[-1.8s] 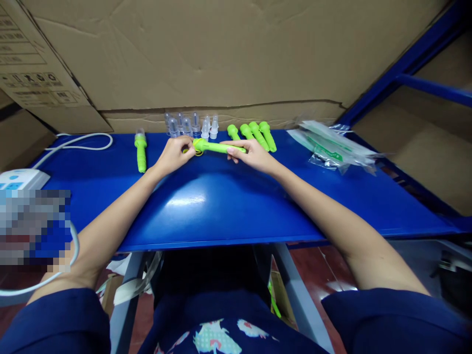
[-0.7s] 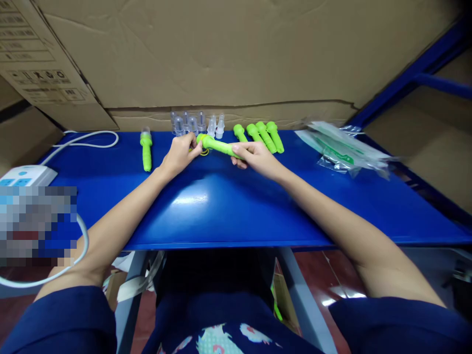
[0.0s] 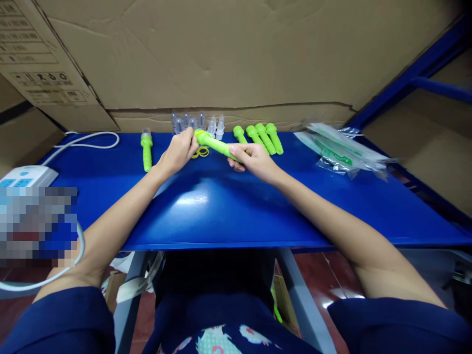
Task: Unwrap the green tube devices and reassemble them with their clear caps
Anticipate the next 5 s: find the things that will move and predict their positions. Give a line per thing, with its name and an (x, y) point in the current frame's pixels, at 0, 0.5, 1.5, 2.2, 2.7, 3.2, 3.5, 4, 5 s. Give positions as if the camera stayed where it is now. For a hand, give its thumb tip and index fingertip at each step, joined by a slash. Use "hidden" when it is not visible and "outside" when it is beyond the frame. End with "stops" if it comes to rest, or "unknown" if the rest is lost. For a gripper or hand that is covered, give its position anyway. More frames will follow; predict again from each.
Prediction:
green tube device: (217, 145) (227, 145) (238, 141) stops
green tube device: (147, 155) (147, 155) hidden (159, 144) (207, 154) (225, 141) (229, 144) (228, 145) (241, 130)
clear plastic cap: (146, 133) (146, 133) hidden (148, 124) (192, 114) (186, 137) (198, 145) (196, 148) (193, 144)
yellow ring: (198, 135) (200, 134) (204, 163) stops
yellow ring: hidden hidden hidden hidden (198, 128) (203, 139) (208, 145) (208, 147) (220, 134)
left hand: (200, 138)/(192, 145) (198, 129)/(195, 140) (168, 133)/(157, 126) (161, 123)/(148, 119) (201, 128)/(185, 117) (202, 140)/(192, 137) (195, 132)/(184, 151) (191, 134)/(190, 149) (191, 131)/(187, 146)
right hand: (226, 146)/(225, 159) (244, 148)/(235, 150) (238, 152)/(238, 141) (238, 154)/(236, 144) (219, 150)/(211, 163) (239, 133)/(241, 149) (241, 137)/(242, 145) (241, 137)/(243, 138) (254, 126)/(257, 124)

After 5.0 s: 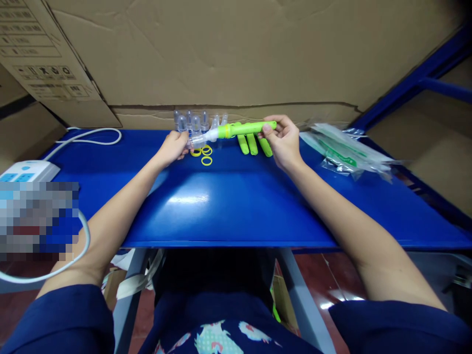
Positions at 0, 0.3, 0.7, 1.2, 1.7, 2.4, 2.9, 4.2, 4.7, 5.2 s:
green tube device: (246, 128) (244, 127) (259, 116) (259, 116) (263, 115) (257, 121) (238, 136) (235, 148) (226, 151) (224, 152)
clear plastic cap: (196, 142) (194, 143) (196, 135) (215, 125) (221, 109) (182, 125) stops
translucent white insert: (212, 135) (203, 139) (202, 131) (218, 129) (213, 131) stops
yellow ring: (223, 132) (218, 132) (233, 118) (232, 120) (235, 118) (230, 124) (216, 141) (214, 149) (208, 140) (208, 138)
left hand: (194, 129)/(190, 144) (197, 132)/(195, 144) (194, 126)/(192, 143) (220, 139)/(217, 129) (228, 114)/(221, 102) (194, 134)/(184, 115) (231, 149)/(220, 136) (208, 156)/(218, 144) (208, 150)/(212, 131) (206, 146)/(208, 152)
right hand: (259, 125)/(262, 122) (259, 124)/(258, 117) (278, 114)/(276, 102) (279, 114)/(274, 102) (281, 113)/(279, 101) (273, 118)/(272, 106) (256, 128)/(254, 127) (232, 157)/(235, 146) (226, 160)/(223, 157) (223, 162)/(222, 162)

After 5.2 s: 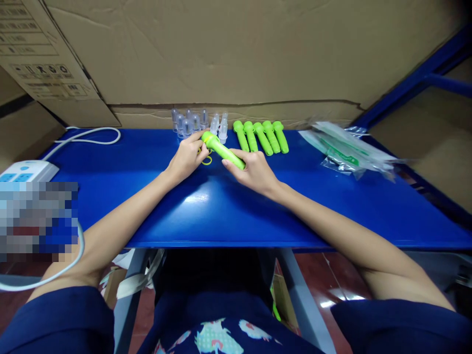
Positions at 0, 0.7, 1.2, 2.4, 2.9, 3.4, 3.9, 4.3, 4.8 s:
green tube device: (223, 151) (224, 154) (223, 152) (247, 133) (232, 134) stops
yellow ring: (206, 160) (206, 160) (206, 160) (206, 160) (206, 160) (205, 160) (206, 150) (205, 150) hidden
yellow ring: (207, 138) (206, 147) (204, 140) (194, 151) stops
left hand: (206, 146)/(208, 152) (204, 151)/(201, 158) (200, 148)/(196, 153) (199, 150)/(198, 157) (195, 145)/(195, 151) (198, 156)/(202, 148) (197, 155)/(196, 153) stops
right hand: (223, 162)/(222, 162) (225, 160)/(230, 167) (223, 161)/(222, 159) (248, 138)/(253, 129) (231, 144)/(234, 140) (209, 162)/(211, 158) (212, 151)/(212, 151) (207, 155)/(207, 153) (205, 152)/(205, 148)

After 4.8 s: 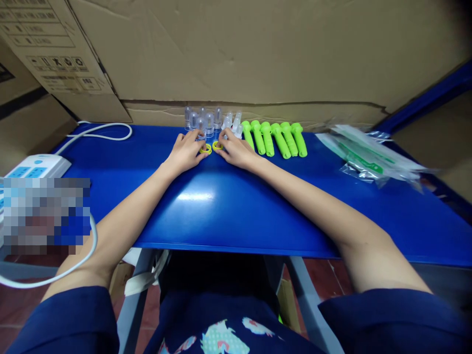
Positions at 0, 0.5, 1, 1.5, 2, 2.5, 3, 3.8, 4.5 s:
left hand: (206, 154)/(205, 151) (207, 157)/(205, 144) (200, 155)/(206, 138) (216, 159)/(217, 129) (226, 157)/(227, 141) (229, 166)/(229, 146) (230, 168)/(229, 144) (227, 163)/(228, 146) (207, 147)/(204, 134)
right hand: (216, 151)/(216, 148) (213, 146)/(210, 143) (208, 157)/(209, 153) (208, 145)/(212, 146) (213, 145)/(213, 152) (227, 130)/(206, 153) (224, 133)/(204, 153) (214, 156)/(212, 159) (210, 155)/(212, 156)

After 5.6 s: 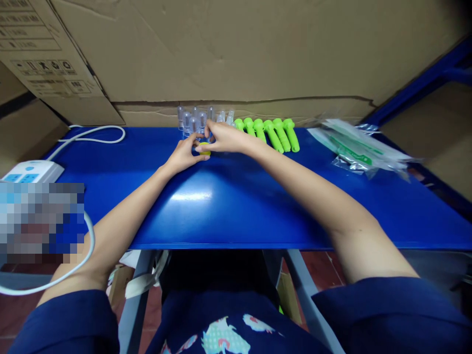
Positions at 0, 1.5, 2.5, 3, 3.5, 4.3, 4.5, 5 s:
green tube device: (240, 127) (240, 127) (240, 127) (243, 134) (250, 127) (240, 141) (241, 143) (231, 156)
bunch of yellow rings: (204, 149) (202, 146) (184, 141) stops
yellow ring: hidden hidden hidden hidden (184, 139) (198, 128) (203, 134) (202, 144)
left hand: (209, 159)/(206, 138) (209, 155)/(202, 132) (191, 144)/(183, 131) (186, 138)/(183, 137) (187, 142)/(184, 142) (197, 120)/(194, 127) (200, 126)/(200, 134) (204, 136)/(205, 143)
right hand: (201, 152)/(201, 140) (247, 146)/(256, 154) (262, 147)/(259, 151) (238, 140)/(239, 138) (237, 133)/(242, 132) (239, 151)/(238, 141) (240, 154)/(240, 145) (233, 164)/(231, 156)

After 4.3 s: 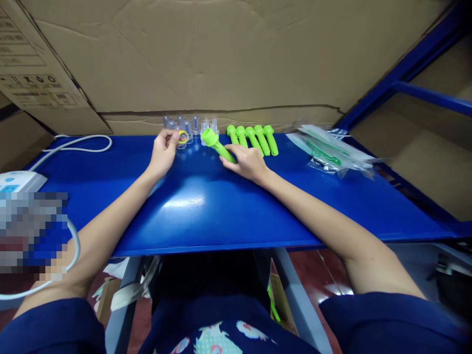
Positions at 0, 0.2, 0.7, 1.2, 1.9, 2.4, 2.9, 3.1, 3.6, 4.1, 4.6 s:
green tube device: (219, 148) (220, 150) (212, 161) (209, 163) (213, 163) (215, 162) (220, 160) (218, 159) (216, 153) (214, 157) (213, 158)
yellow ring: (182, 137) (188, 142) (187, 151) (192, 154) (197, 153) (201, 150) (213, 138) (212, 136) (213, 131) (212, 135) (212, 136)
left hand: (180, 129)/(179, 136) (184, 135)/(184, 142) (188, 144)/(189, 150) (193, 147)/(197, 152) (201, 148)/(199, 149) (210, 156)/(205, 145) (228, 146)/(220, 133) (224, 140)/(215, 134) (220, 135)/(216, 129) (215, 138)/(214, 134) (212, 136)/(212, 134)
right hand: (222, 157)/(222, 148) (223, 160)/(223, 151) (217, 170)/(216, 162) (216, 173)/(215, 164) (220, 172)/(220, 164) (220, 173)/(216, 159) (215, 167)/(218, 160) (223, 150)/(221, 149) (217, 136)/(212, 128) (214, 139)/(211, 133) (213, 140)/(211, 135)

